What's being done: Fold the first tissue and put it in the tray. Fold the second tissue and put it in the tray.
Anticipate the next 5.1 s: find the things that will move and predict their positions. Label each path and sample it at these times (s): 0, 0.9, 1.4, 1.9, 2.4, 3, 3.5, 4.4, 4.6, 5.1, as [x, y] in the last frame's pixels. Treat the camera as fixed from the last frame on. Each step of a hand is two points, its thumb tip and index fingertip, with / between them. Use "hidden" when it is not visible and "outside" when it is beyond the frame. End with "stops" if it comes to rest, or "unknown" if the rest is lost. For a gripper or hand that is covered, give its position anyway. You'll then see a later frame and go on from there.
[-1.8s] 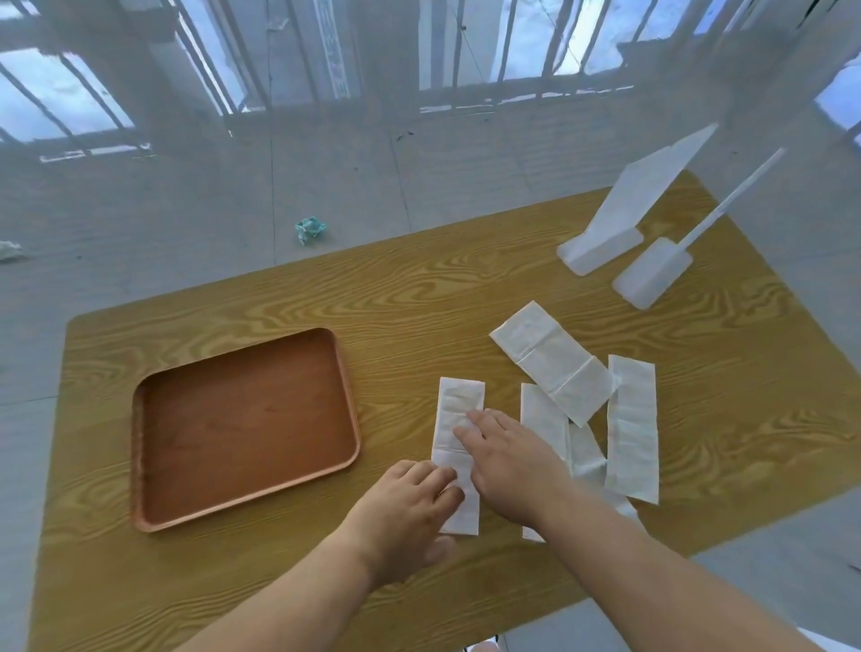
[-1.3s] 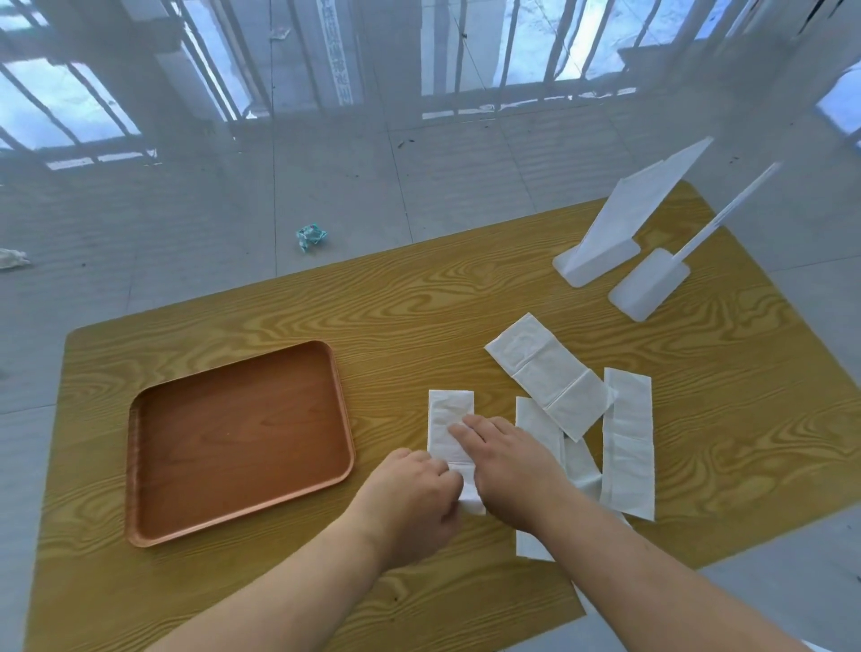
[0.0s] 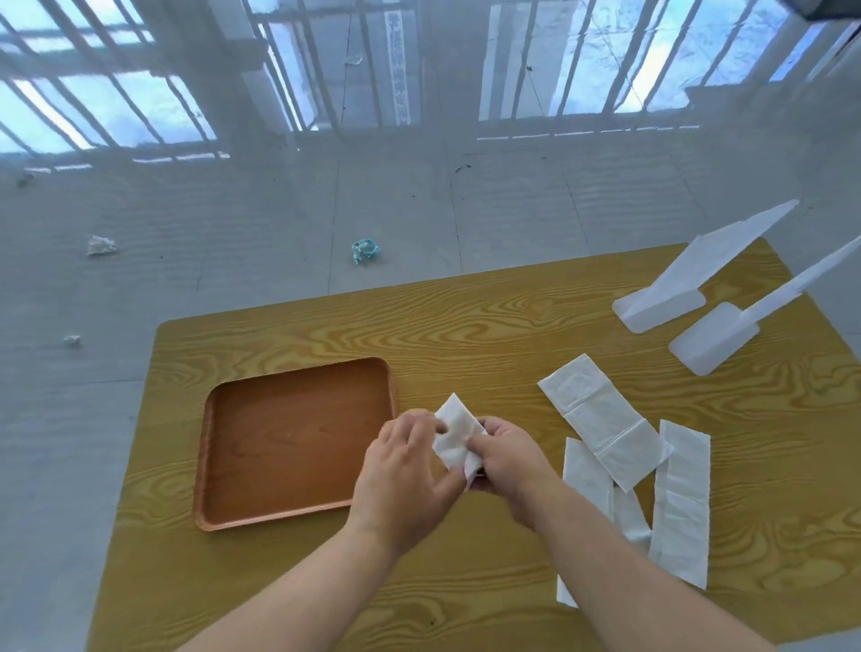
white paper tissue: [459, 437] [352, 444] [303, 441] [303, 441] [303, 441] [303, 441] [303, 441] [303, 441] hidden hidden
white paper tissue: [585, 491] [585, 491] [585, 491] [507, 499] [487, 479] [477, 431] [473, 426] [362, 423] [352, 431] [307, 440]
white paper tissue: [628, 522] [628, 522] [628, 522] [590, 552] [570, 531] [569, 504] stops
left hand: [463, 465]/[444, 433] [280, 446]/[263, 434] [470, 516]/[476, 467] [494, 567]/[495, 510] [482, 572]/[476, 509] [465, 423]/[446, 399] [481, 457]/[469, 456] [357, 414]/[329, 393] [338, 433]/[337, 433] [280, 435]/[264, 435]
right hand: [469, 447]/[451, 437] [343, 430]/[356, 426] [546, 511]/[563, 474] [521, 505]/[509, 460] [561, 510]/[550, 469] [529, 498]/[512, 459] [506, 476]/[500, 465] [372, 424]/[363, 421] [365, 430]/[356, 428] [334, 425]/[341, 427]

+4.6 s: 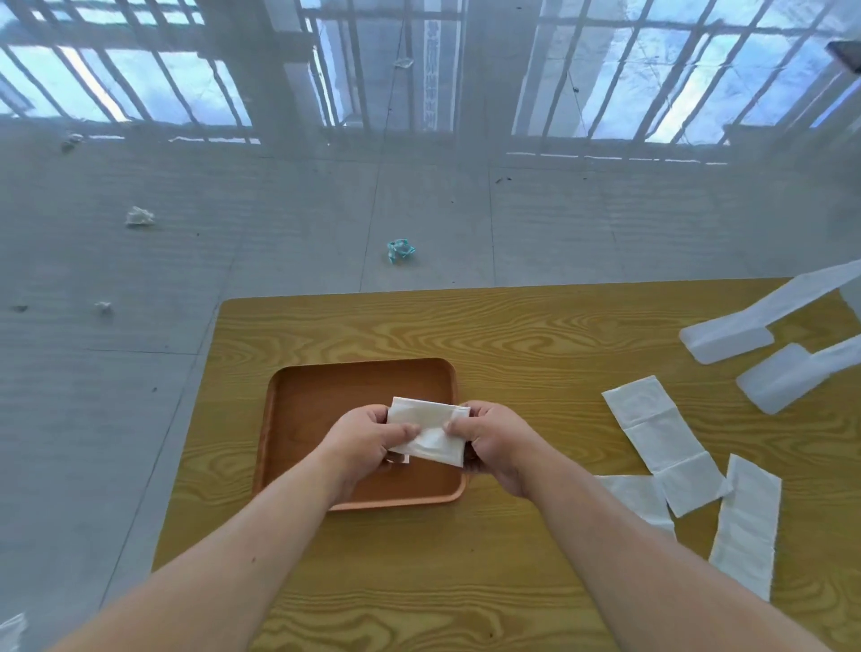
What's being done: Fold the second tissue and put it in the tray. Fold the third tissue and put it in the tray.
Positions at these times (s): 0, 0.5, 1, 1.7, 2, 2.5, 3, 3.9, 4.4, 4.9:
white paper tissue: [428, 430] [381, 435] [360, 432] stops
white paper tissue: [639, 511] [639, 511] [639, 557] [540, 479] [540, 480] [539, 471] [546, 462] [543, 466] [549, 466] [536, 496]
left hand: [420, 431]/[415, 430] [353, 425]/[335, 424] [515, 496]/[518, 452] [523, 533]/[518, 513] [544, 519]/[530, 496] [529, 556]/[527, 504] [528, 474]/[518, 438] [528, 462]/[515, 451] [548, 444]/[529, 435] [533, 515]/[528, 491]
right hand: [447, 431]/[437, 428] [409, 422]/[415, 425] [613, 512]/[620, 495] [573, 477]/[558, 451] [576, 516]/[569, 508] [557, 519]/[552, 521] [573, 492]/[583, 463] [566, 485]/[581, 451] [573, 484]/[570, 484] [576, 518]/[564, 508]

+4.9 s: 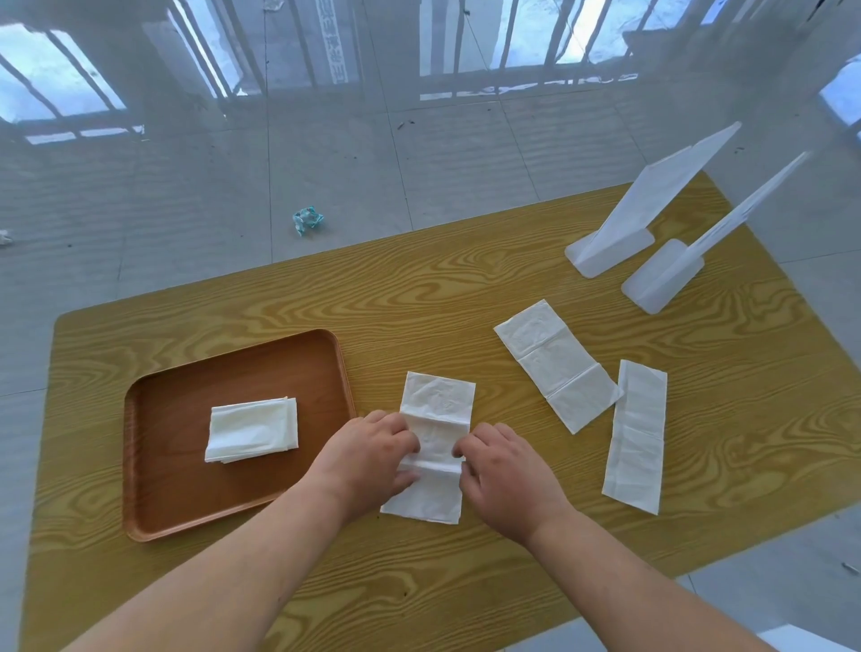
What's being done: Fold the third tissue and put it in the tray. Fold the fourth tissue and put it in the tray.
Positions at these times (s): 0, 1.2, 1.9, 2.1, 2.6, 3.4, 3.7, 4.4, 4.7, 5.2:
white paper tissue: [432, 448] [448, 440] [448, 459] [441, 442] [311, 412] [251, 430] stops
white paper tissue: [557, 366] [557, 366] [557, 366] [557, 366] [557, 366] [556, 363] [509, 380] [462, 418] [458, 416] [455, 404]
left hand: [424, 469]/[420, 445] [410, 436]/[394, 401] [437, 439]/[429, 426] [426, 426]/[417, 416] [277, 413]/[270, 415] [367, 455]/[365, 398] [423, 443]/[428, 396] [444, 479]/[439, 446] [444, 459]/[437, 457] [448, 452]/[434, 433]
right hand: [463, 461]/[454, 454] [483, 430]/[483, 430] [471, 440]/[474, 437] [462, 430]/[468, 431] [330, 418]/[325, 417] [479, 394]/[515, 348] [463, 436]/[476, 384] [483, 455]/[470, 433] [462, 497]/[465, 456] [493, 421]/[502, 406]

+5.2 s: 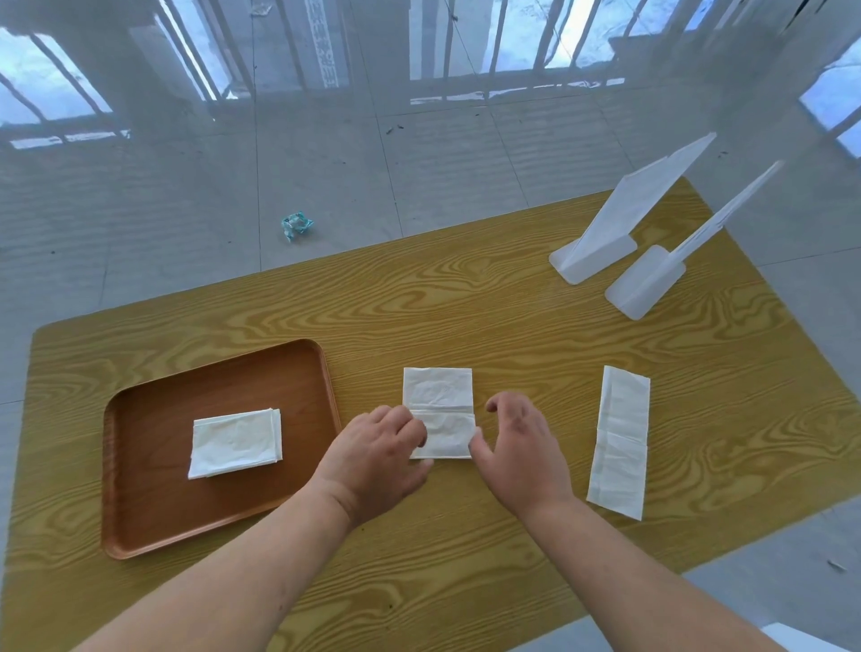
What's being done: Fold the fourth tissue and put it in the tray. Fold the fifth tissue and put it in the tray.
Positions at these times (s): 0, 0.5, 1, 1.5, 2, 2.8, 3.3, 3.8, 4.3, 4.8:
white paper tissue: [440, 413] [440, 413] [439, 412] [443, 423] [437, 425] [438, 415] [359, 420] [245, 437] [232, 443] [232, 443]
left hand: [432, 462]/[418, 443] [430, 448]/[422, 442] [418, 442]/[415, 438] [417, 465]/[413, 445] [420, 444]/[409, 431] [410, 433]/[405, 435] [339, 409]/[317, 400] [191, 428]/[186, 460] [324, 465]/[317, 416] [454, 465]/[453, 409]
right hand: [477, 430]/[486, 415] [459, 449]/[455, 444] [451, 463]/[452, 442] [455, 465]/[451, 454] [464, 446]/[458, 441] [466, 433]/[469, 454] [359, 418]/[348, 411] [262, 437]/[268, 447] [445, 424]/[465, 392] [563, 449]/[600, 413]

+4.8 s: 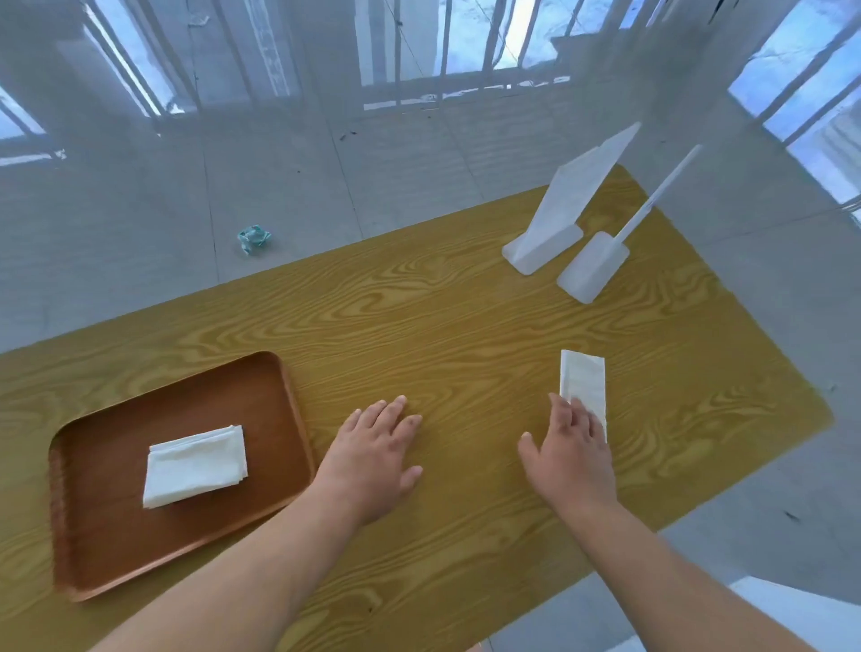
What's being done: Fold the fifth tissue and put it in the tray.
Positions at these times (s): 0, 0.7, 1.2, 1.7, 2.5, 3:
white paper tissue: [584, 414] [425, 423] [403, 392] [394, 400] [302, 422] [194, 466]
left hand: [422, 461]/[418, 407] [410, 478]/[406, 447] [406, 400]/[397, 395] [404, 441]/[396, 402] [284, 428]/[284, 420] [150, 458]/[136, 489]
right hand: [527, 434]/[559, 396] [444, 417]/[428, 385] [477, 419]/[464, 393] [438, 419]/[438, 388] [314, 414]/[304, 410] [220, 462]/[239, 472]

